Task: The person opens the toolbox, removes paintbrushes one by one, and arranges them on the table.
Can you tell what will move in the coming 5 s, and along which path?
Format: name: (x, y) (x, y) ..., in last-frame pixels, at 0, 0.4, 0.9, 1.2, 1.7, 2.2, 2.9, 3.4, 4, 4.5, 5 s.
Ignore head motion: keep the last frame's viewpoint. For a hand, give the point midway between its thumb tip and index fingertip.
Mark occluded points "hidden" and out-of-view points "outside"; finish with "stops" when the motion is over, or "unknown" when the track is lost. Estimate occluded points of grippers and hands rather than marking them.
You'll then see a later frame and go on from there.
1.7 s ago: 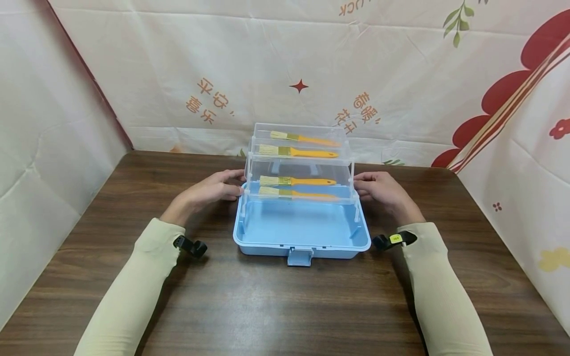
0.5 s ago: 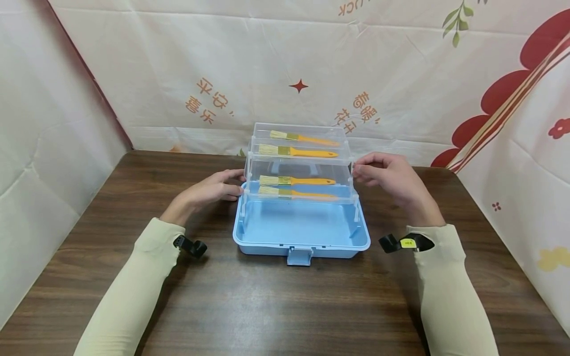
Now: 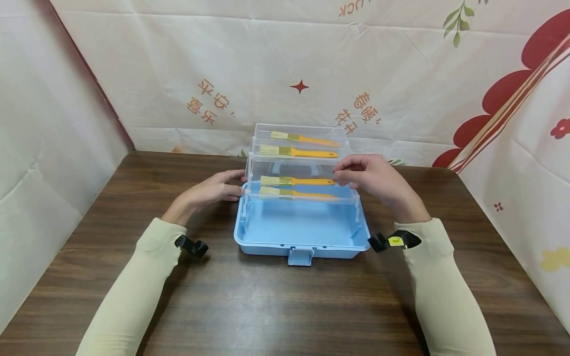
yellow-handled paintbrush: (298, 194) (298, 194) (298, 194) (298, 194) (297, 195) (298, 193) (306, 186) (313, 179) (320, 175) (331, 169) (343, 169)
right hand: (343, 174) (327, 181) (322, 187) (319, 190) (315, 193) (314, 193) (321, 185) (328, 180) (334, 177) (344, 172) (354, 171)

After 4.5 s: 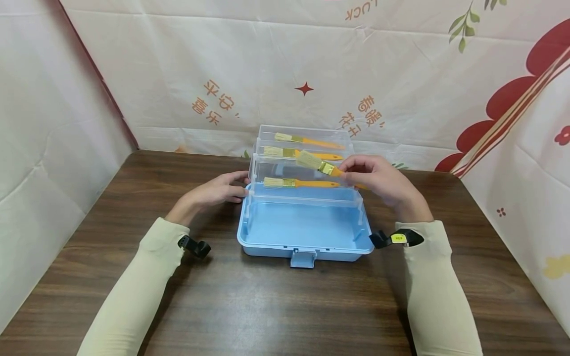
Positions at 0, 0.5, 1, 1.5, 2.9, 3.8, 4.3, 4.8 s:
yellow-handled paintbrush: (335, 171) (347, 172) (354, 169) (364, 166) (380, 171) (380, 180) (381, 187) (381, 192)
right hand: (348, 175) (358, 174) (365, 172) (374, 166) (389, 171) (387, 180) (388, 186) (389, 191)

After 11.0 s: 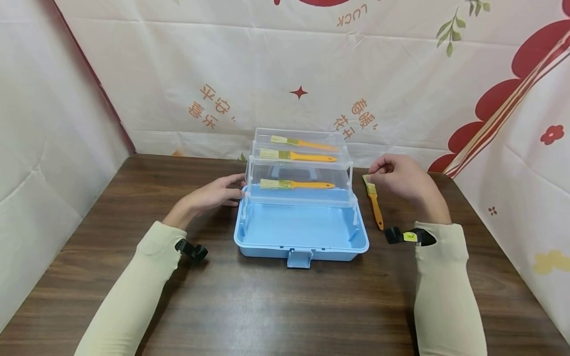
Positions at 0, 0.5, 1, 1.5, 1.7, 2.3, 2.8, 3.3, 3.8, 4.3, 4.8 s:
yellow-handled paintbrush: (297, 185) (297, 185) (297, 185) (297, 185) (298, 185) (298, 187) (293, 196) (292, 197) (293, 198) (302, 195) (306, 192)
right hand: (378, 176) (356, 173) (331, 176) (319, 182) (318, 183) (316, 187) (316, 190) (314, 194) (315, 199) (315, 197) (321, 194)

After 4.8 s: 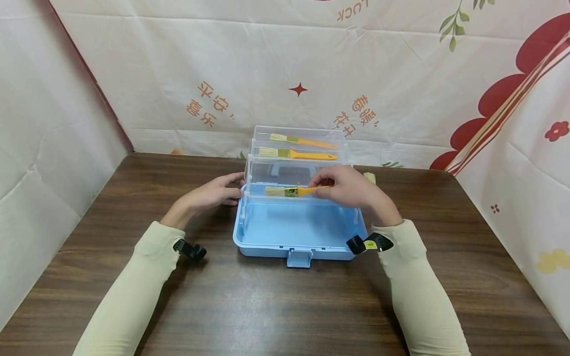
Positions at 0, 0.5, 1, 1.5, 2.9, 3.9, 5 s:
yellow-handled paintbrush: (306, 191) (317, 181) (320, 183) (332, 169) (372, 150) (385, 156) (388, 171)
right hand: (321, 193) (330, 183) (336, 179) (351, 168) (384, 155) (391, 158) (394, 168)

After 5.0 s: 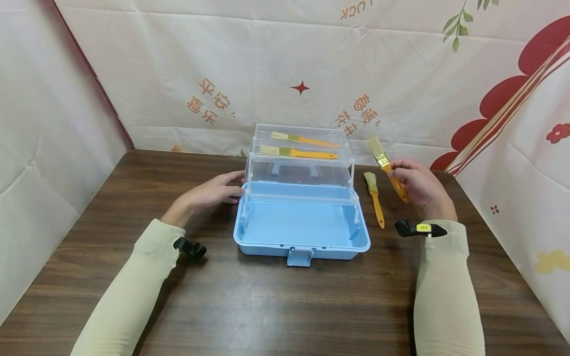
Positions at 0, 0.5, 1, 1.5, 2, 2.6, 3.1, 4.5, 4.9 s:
yellow-handled paintbrush: (389, 171) (391, 177) (392, 185) (398, 193) (399, 198) stops
right hand: (395, 168) (397, 174) (399, 183) (406, 193) (408, 197) stops

